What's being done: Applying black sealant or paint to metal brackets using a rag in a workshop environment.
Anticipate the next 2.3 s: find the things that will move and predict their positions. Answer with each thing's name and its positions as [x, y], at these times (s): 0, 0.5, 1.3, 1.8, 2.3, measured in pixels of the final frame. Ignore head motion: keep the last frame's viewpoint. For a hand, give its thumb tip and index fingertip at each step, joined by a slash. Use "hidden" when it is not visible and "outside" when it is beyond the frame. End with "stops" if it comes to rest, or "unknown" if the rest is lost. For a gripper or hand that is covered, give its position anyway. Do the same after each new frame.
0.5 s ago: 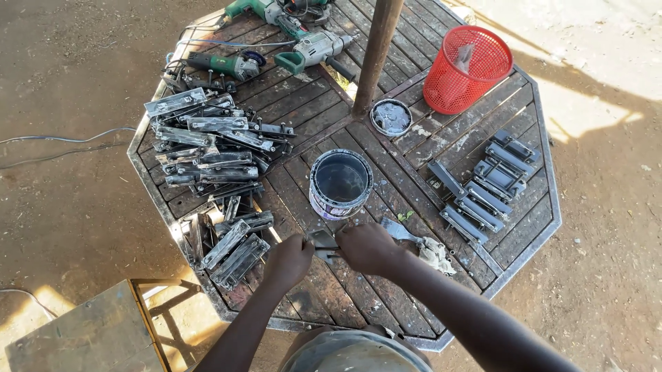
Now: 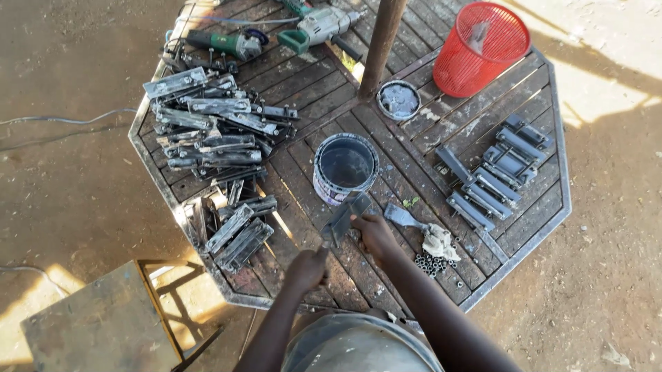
gray metal bracket: [344, 219] [335, 229] [330, 188] [306, 172] [285, 197]
left hand: [326, 247]/[327, 266] [338, 232]/[333, 256] [338, 191]/[329, 212] [309, 182]/[289, 193] [281, 193]/[276, 227]
right hand: [354, 217]/[356, 221] [344, 234]/[335, 244] [334, 211]/[331, 211] [380, 234]/[382, 236] [430, 230]/[435, 226]

